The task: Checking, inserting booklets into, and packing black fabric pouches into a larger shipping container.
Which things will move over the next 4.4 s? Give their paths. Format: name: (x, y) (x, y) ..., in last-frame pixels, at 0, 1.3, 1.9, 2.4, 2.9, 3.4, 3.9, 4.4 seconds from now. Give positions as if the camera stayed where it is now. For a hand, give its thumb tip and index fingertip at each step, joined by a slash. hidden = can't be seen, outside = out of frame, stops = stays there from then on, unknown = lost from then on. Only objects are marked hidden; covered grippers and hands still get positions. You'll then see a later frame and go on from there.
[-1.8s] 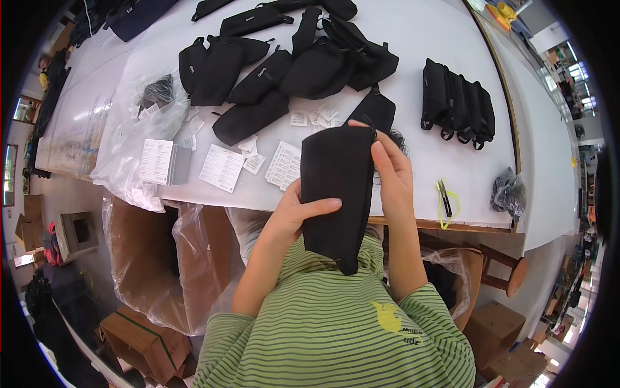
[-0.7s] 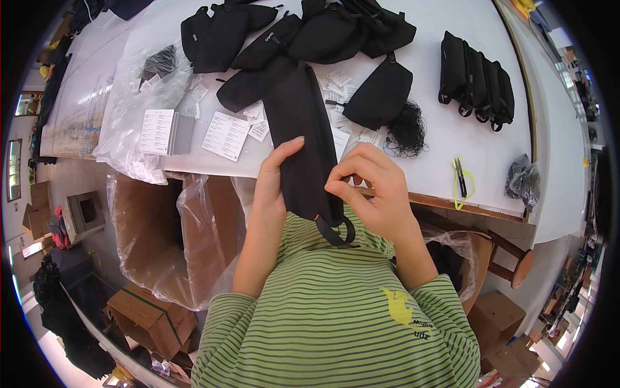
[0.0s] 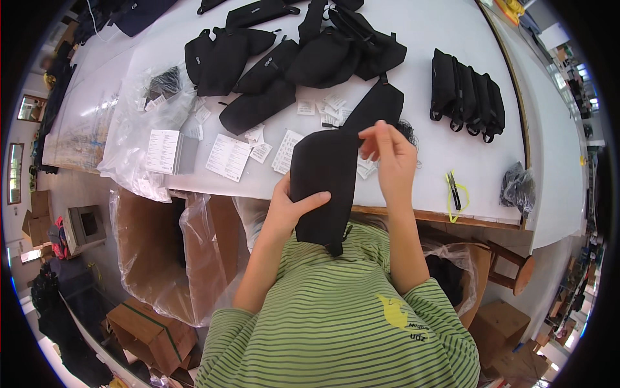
black fabric zipper pouch: (325, 186) (329, 172) (434, 141) (386, 153) (386, 167) (522, 112) (499, 107) (498, 107)
left hand: (328, 195)/(318, 170) (294, 173)/(288, 164) (300, 161)/(302, 144) (336, 145)/(342, 134) (358, 162)/(342, 135) (305, 166)/(308, 164) (291, 165)/(277, 148) (294, 165)/(277, 144)
right hand: (364, 134)/(361, 138) (365, 178)/(364, 166) (455, 167)/(457, 156) (399, 210)/(403, 200) (413, 195)/(415, 168) (524, 140)/(526, 141) (498, 122)/(501, 118) (497, 120)/(504, 117)

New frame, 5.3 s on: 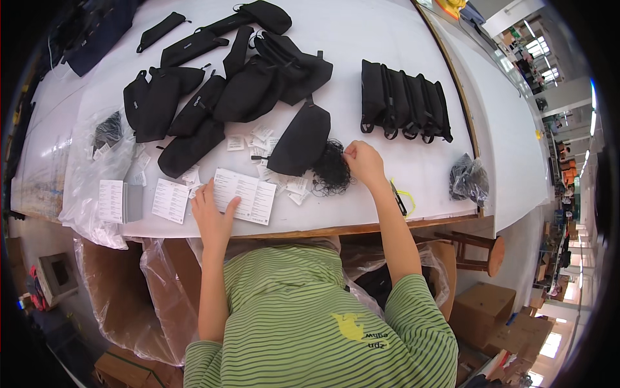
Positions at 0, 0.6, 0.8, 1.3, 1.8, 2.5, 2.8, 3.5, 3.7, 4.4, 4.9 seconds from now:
black fabric zipper pouch: (300, 140) (300, 140) (300, 140) (300, 140) (300, 140) (300, 140) (300, 140) (300, 140) (307, 132) (246, 174) (238, 177)
printed hang tag booklet: (232, 190) (218, 193) (213, 196) (247, 206) (244, 216) (255, 250) (259, 247) (292, 211) (303, 215) (310, 214) (284, 204)
thin black tag string: hidden (364, 139) (357, 114) (271, 215) (262, 197) (262, 223) (266, 221) (305, 202) (317, 207) (320, 209) (280, 222)
left hand: (237, 200)/(212, 181) (216, 197)/(200, 184) (215, 200)/(204, 185) (255, 208)/(238, 187) (254, 210)/(253, 200) (246, 214)/(254, 219) (261, 223)/(262, 223) (281, 173)/(283, 156) (288, 167)/(295, 148) (230, 179)/(224, 159) (261, 223)/(255, 216)
right hand: (345, 156)/(350, 153) (386, 122)/(381, 125) (403, 109)/(390, 117) (270, 194)/(269, 202) (265, 203)/(270, 202) (266, 230)/(272, 226) (271, 228)/(276, 224) (303, 216)/(310, 217) (317, 221)/(324, 223) (319, 219)/(324, 220) (285, 219)/(292, 216)

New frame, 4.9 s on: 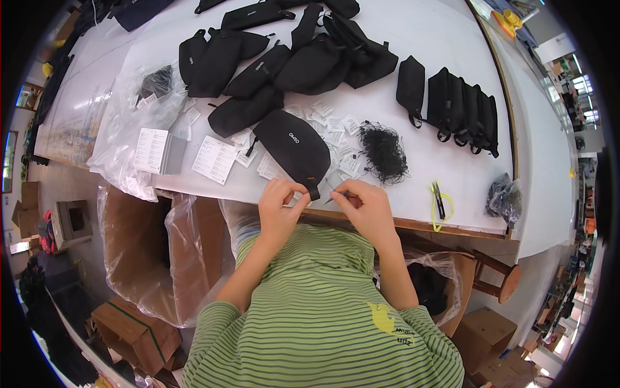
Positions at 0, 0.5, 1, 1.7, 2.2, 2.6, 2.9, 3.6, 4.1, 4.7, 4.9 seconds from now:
black fabric zipper pouch: (294, 146) (291, 149) (288, 158) (291, 157) (292, 157) (292, 158) (286, 156) (304, 164) (305, 191) (305, 215) (306, 221)
printed hang tag booklet: (336, 182) (329, 200) (322, 220) (328, 216) (327, 218) (328, 221) (331, 236) (305, 212) (315, 226) (330, 246) (337, 251)
thin black tag string: (329, 200) (315, 191) (309, 196) (315, 200) (317, 202) (316, 207) hidden hidden hidden hidden hidden
left hand: (308, 197)/(304, 189) (297, 194)/(292, 187) (298, 198)/(298, 192) (311, 206)/(308, 203) (311, 208)/(308, 205) (312, 211)/(308, 209) (321, 235)/(319, 229) (261, 178)/(266, 153) (287, 207)/(294, 191) (288, 227)/(300, 215) (288, 229)/(299, 218)
right hand: (335, 197)/(342, 196) (322, 198)/(325, 196) (317, 200)/(321, 195) (325, 200)/(325, 200) (322, 202)/(324, 202) (321, 207)/(324, 209) (290, 187)/(289, 160) (318, 194)/(315, 153) (330, 202)/(320, 173) (334, 218)/(315, 195) (328, 223)/(318, 209)

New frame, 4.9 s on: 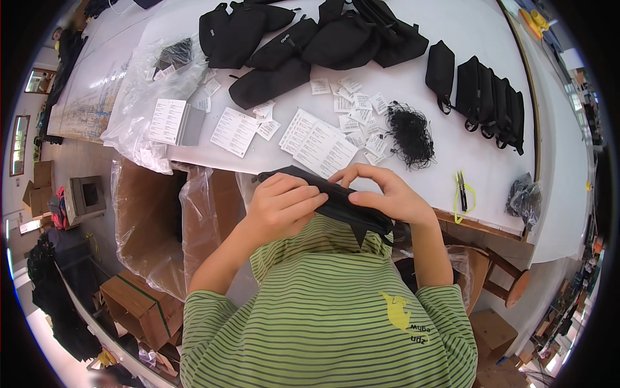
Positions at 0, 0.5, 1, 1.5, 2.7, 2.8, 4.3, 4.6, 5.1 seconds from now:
black fabric zipper pouch: (329, 199) (326, 200) (325, 199) (307, 197) (332, 214) (332, 215) (354, 219) (365, 205) (383, 177)
printed hang tag booklet: (359, 234) (359, 240) hidden hidden (423, 148) (423, 148) hidden hidden hidden
left hand: (309, 207)/(322, 196) (307, 216)/(320, 203) (301, 228)/(315, 215) (296, 219)/(290, 210) (326, 235)/(324, 223) (327, 236)/(325, 224) (352, 220)/(356, 207) (360, 114)/(363, 100) (375, 137)/(377, 128)
right hand: (352, 202)/(343, 187) (357, 202)/(363, 194) (351, 184)/(353, 181) (347, 241)/(345, 204) (429, 153)/(415, 150) (429, 153)/(414, 151) (365, 237)/(367, 223) (388, 229)/(392, 220) (404, 203)/(408, 192)

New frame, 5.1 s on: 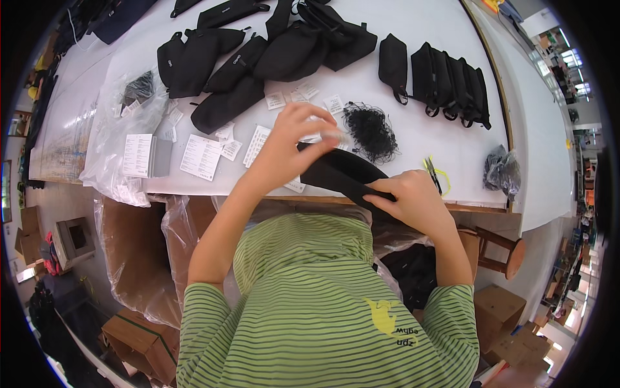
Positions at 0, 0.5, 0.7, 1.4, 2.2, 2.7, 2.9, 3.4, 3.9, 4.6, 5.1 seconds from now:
black fabric zipper pouch: (346, 178) (298, 152) (284, 152) (275, 154) (314, 180) (314, 182) (309, 176) (307, 177) (294, 173) (312, 195) (276, 168)
left hand: (330, 140)/(331, 130) (296, 159)/(293, 145) (285, 153)/(280, 143) (271, 152)/(267, 141) (313, 175)/(314, 166) (314, 173)/(320, 168) (308, 166)/(316, 165) (304, 162)/(311, 161) (288, 153)/(299, 158) (310, 181)/(319, 174) (272, 152)/(283, 164)
right hand: (370, 198)/(373, 187) (325, 188)/(332, 175) (324, 177)/(329, 163) (352, 163)/(356, 149) (337, 124)/(326, 123) (339, 135)/(345, 131) (331, 150)/(336, 148) (324, 180)/(329, 181) (305, 202)/(309, 200) (335, 141)/(342, 144) (287, 210)/(295, 208)

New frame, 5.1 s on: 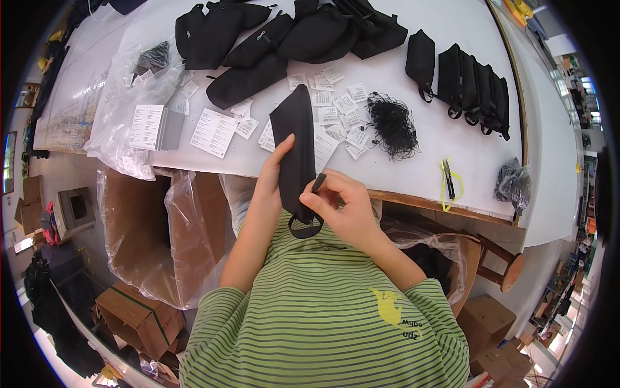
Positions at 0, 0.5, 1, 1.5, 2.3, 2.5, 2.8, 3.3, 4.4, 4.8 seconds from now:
black fabric zipper pouch: (294, 152) (288, 151) (281, 150) (286, 152) (298, 139) (306, 143) (313, 149) (320, 153) (519, 115) (504, 116)
left hand: (290, 135)/(300, 148) (282, 130)/(291, 149) (270, 129)/(288, 140) (278, 132)/(293, 142) (273, 138)/(293, 129) (282, 143)/(303, 134) (270, 145)/(252, 118) (281, 151)/(278, 143) (250, 145)/(260, 146) (263, 148)/(260, 141)
right hand: (304, 198)/(311, 196) (300, 206)/(307, 204) (307, 206)/(312, 200) (304, 209)/(308, 203) (312, 202)/(315, 169) (325, 178)/(330, 155) (350, 165)/(353, 151) (356, 163)/(358, 151) (524, 132)/(518, 130) (507, 124)/(502, 130)

